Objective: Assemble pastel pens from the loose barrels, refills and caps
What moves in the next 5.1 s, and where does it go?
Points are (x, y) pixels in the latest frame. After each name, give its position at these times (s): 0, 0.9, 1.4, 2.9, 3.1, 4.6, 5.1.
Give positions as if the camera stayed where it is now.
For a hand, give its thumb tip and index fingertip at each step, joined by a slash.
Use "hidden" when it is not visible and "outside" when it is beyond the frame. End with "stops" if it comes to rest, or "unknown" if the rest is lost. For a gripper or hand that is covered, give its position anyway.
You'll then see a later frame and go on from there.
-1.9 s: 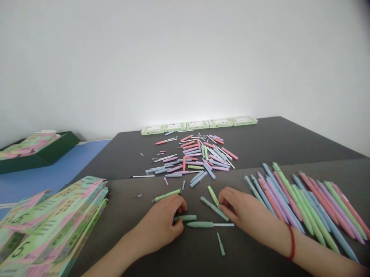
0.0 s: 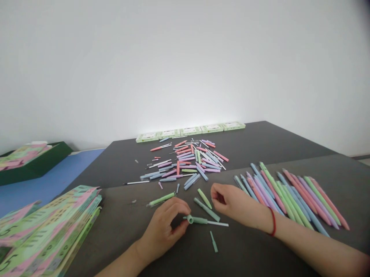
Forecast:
green pen front barrel: (188, 219) (183, 206) hidden (184, 218) stops
green front barrel with white refill: (205, 222) (203, 221) (193, 220) (167, 197) (169, 198) hidden hidden
left hand: (185, 218)/(191, 217) (183, 217)/(191, 207) (191, 223)/(191, 221) (169, 195)/(174, 207) (169, 195)/(174, 204) unknown
right hand: (219, 203)/(217, 205) (212, 222)/(213, 217) (212, 221)/(211, 224) (212, 211)/(202, 204) (210, 213)/(203, 211) (204, 164)/(207, 167) (195, 156)/(195, 152)

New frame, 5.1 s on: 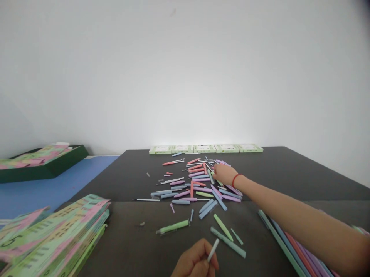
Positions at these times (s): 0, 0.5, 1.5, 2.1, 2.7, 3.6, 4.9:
green front barrel with white refill: hidden hidden (197, 253) outside outside outside hidden
green pen rear barrel: hidden hidden (219, 270) outside outside outside hidden

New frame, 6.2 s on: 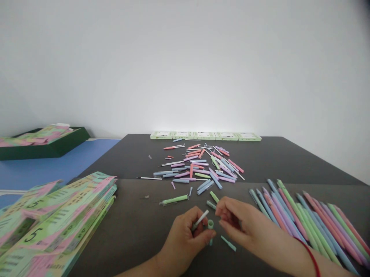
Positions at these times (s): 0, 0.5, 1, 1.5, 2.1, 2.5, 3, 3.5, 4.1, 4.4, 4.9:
green front barrel with white refill: (199, 221) (198, 222) (201, 224) (202, 224) (205, 229) (201, 223) (203, 212) (203, 225) (204, 243) (206, 236) (203, 231)
green pen rear barrel: (210, 226) (210, 226) (212, 230) (212, 229) (216, 234) (212, 227) (223, 211) (212, 229) (216, 243) (221, 237) (218, 232)
small green pen clicker plunger: (229, 244) (224, 231) (223, 217) (231, 221) hidden hidden hidden hidden hidden hidden hidden
left hand: (213, 233)/(205, 233) (213, 232)/(206, 234) (213, 238)/(207, 237) (215, 238)/(209, 237) (216, 243)/(211, 241) (214, 237)/(208, 236) (200, 215)/(199, 226) (202, 235)/(204, 233) (209, 252)/(219, 235) (207, 242)/(212, 242) (200, 235)/(206, 218)
right hand: (226, 225)/(221, 223) (232, 235)/(230, 237) (218, 213)/(220, 220) (228, 223)/(223, 222) (223, 244)/(215, 231) (218, 246)/(214, 236) (227, 215)/(221, 220) (217, 231)/(215, 235) (218, 249)/(212, 235) (223, 243)/(221, 236) (216, 240)/(216, 234)

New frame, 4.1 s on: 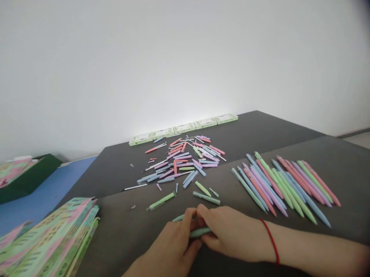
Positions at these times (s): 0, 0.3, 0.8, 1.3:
green front barrel with white refill: (192, 235) (193, 228) (191, 224) (195, 231)
green pen rear barrel: (203, 231) (207, 224) (205, 219) (208, 231)
left hand: (198, 242)/(205, 222) (195, 233)/(200, 231) (190, 228)/(194, 210) (190, 229)/(192, 205)
right hand: (207, 236)/(200, 224) (209, 229)/(206, 223) (203, 228)/(202, 222) (200, 225)/(205, 236)

